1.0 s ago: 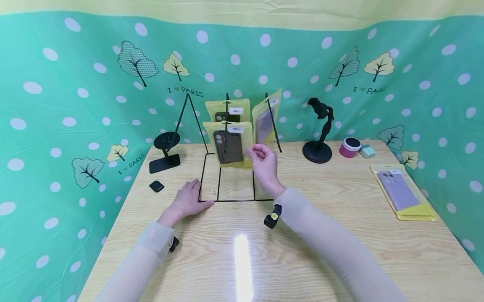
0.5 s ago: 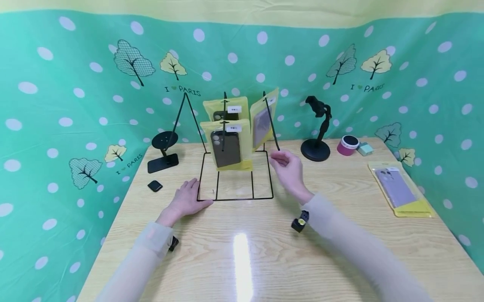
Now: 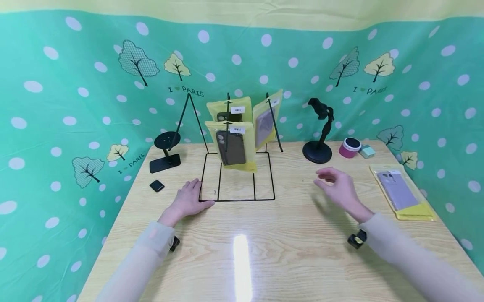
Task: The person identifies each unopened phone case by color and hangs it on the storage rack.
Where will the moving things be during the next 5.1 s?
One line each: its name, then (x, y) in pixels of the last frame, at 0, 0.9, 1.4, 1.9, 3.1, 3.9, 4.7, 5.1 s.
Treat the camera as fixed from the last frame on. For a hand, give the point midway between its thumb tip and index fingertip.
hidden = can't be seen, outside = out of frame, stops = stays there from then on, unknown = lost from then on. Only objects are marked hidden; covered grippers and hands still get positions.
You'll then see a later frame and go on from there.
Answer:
purple phone case in yellow packaging: (399, 191) (399, 191) (397, 191) (395, 190) (371, 180) (329, 177) (304, 188) (294, 189)
right hand: (315, 177) (403, 185) unknown

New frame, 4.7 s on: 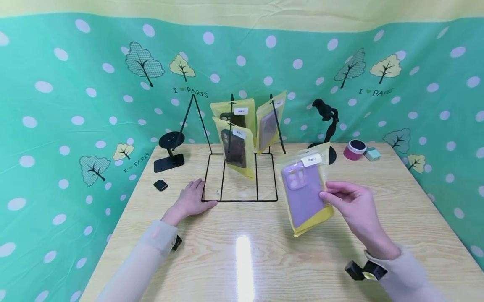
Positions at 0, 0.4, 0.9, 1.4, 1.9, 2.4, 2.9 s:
purple phone case in yellow packaging: (306, 190) (296, 191) (288, 187) (286, 177) (283, 165) (278, 155) (279, 153)
right hand: (322, 191) (312, 192) (305, 188) (302, 178) (297, 166) (291, 161) (288, 159)

